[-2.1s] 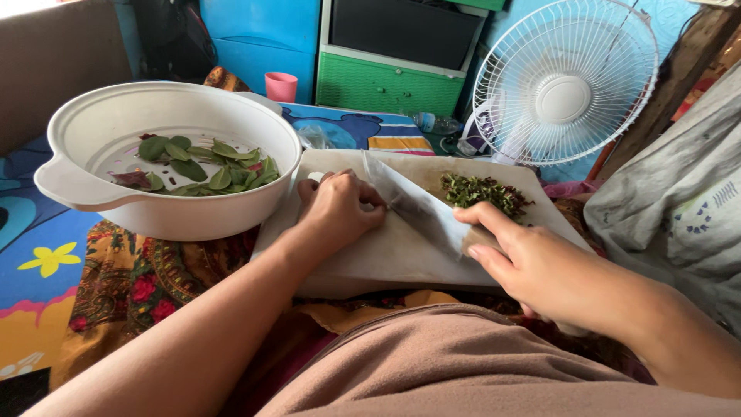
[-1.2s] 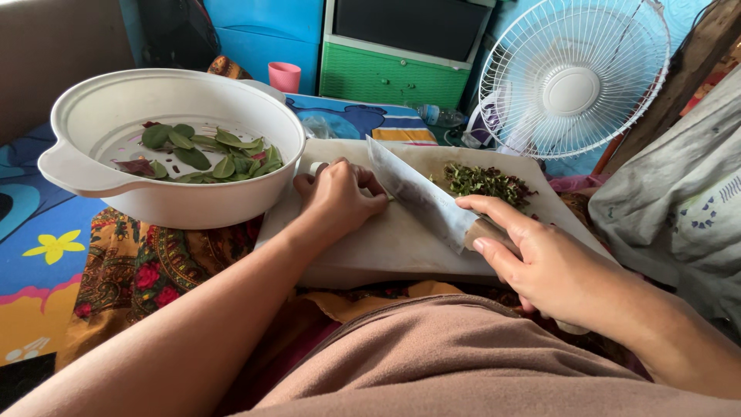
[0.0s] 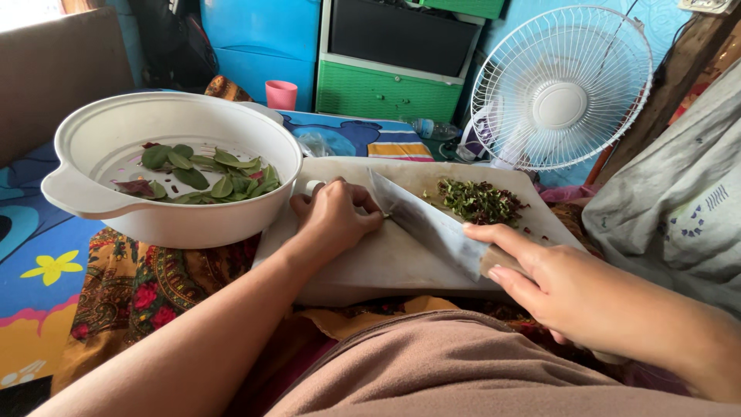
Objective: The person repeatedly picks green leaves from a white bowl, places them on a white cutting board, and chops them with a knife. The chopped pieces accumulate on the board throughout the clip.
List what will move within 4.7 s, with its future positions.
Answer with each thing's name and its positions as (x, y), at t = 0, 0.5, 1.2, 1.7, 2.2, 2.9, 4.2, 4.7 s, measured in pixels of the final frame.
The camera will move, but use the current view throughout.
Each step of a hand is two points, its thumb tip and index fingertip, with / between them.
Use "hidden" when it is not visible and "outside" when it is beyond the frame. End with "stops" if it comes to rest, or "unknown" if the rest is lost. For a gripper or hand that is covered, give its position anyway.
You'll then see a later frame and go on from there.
large kitchen knife with wooden handle: (449, 237) (438, 228) (447, 231) (429, 228) (438, 230) (472, 214) (406, 217) (430, 229)
right hand: (480, 274)/(464, 235) (471, 257)/(457, 223) (479, 263)/(463, 227) (462, 268)/(447, 223) (478, 270)/(455, 229) (493, 245)/(482, 208) (439, 250)/(419, 207) (464, 262)/(447, 225)

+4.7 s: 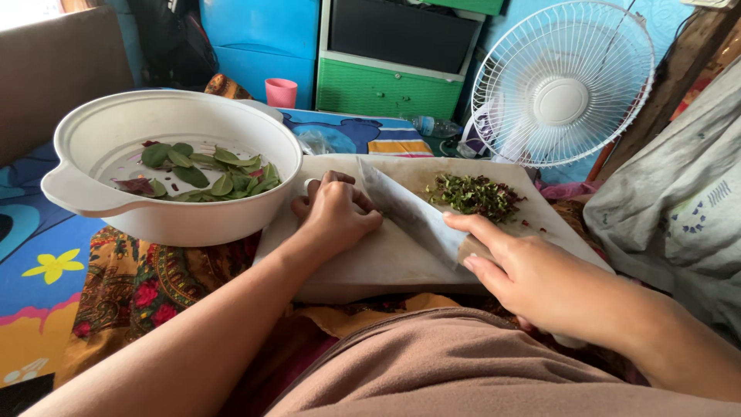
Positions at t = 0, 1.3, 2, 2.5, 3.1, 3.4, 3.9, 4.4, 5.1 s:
large kitchen knife with wooden handle: (431, 228) (408, 218) (440, 231) (433, 225) (426, 225) (422, 227) (407, 219) (431, 234) (442, 238)
left hand: (377, 219)/(367, 215) (377, 219)/(364, 217) (378, 216)/(368, 214) (380, 218)/(370, 214) (378, 219)/(363, 217) (377, 218)/(362, 218) (378, 218)/(361, 220) (374, 208)/(363, 211) (351, 209)/(351, 172)
right hand: (466, 262)/(448, 224) (435, 250)/(422, 207) (472, 268)/(456, 232) (463, 259)/(449, 221) (453, 259)/(442, 221) (449, 262)/(435, 222) (437, 254)/(422, 209) (464, 272)/(452, 229) (476, 269)/(459, 229)

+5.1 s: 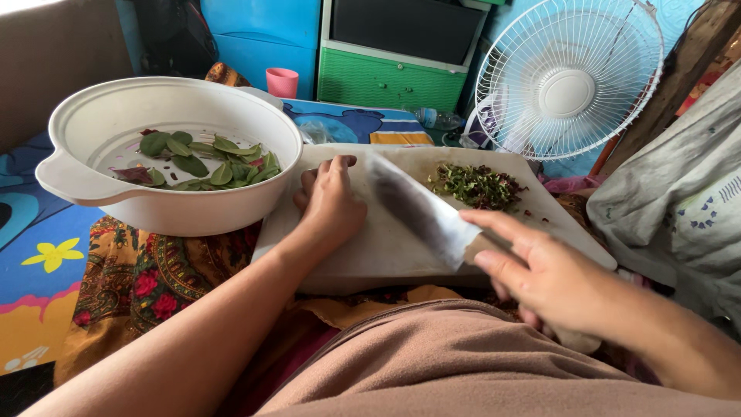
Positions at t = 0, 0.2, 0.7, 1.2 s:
large kitchen knife with wooden handle: (443, 229) (489, 206) (455, 204) (443, 204)
left hand: (351, 200)/(350, 162) (351, 200)/(351, 162) (373, 167)/(386, 157) (220, 166)/(212, 125)
right hand: (477, 261)/(461, 221) (512, 235)/(507, 204) (486, 238)/(485, 204) (467, 235)/(468, 191)

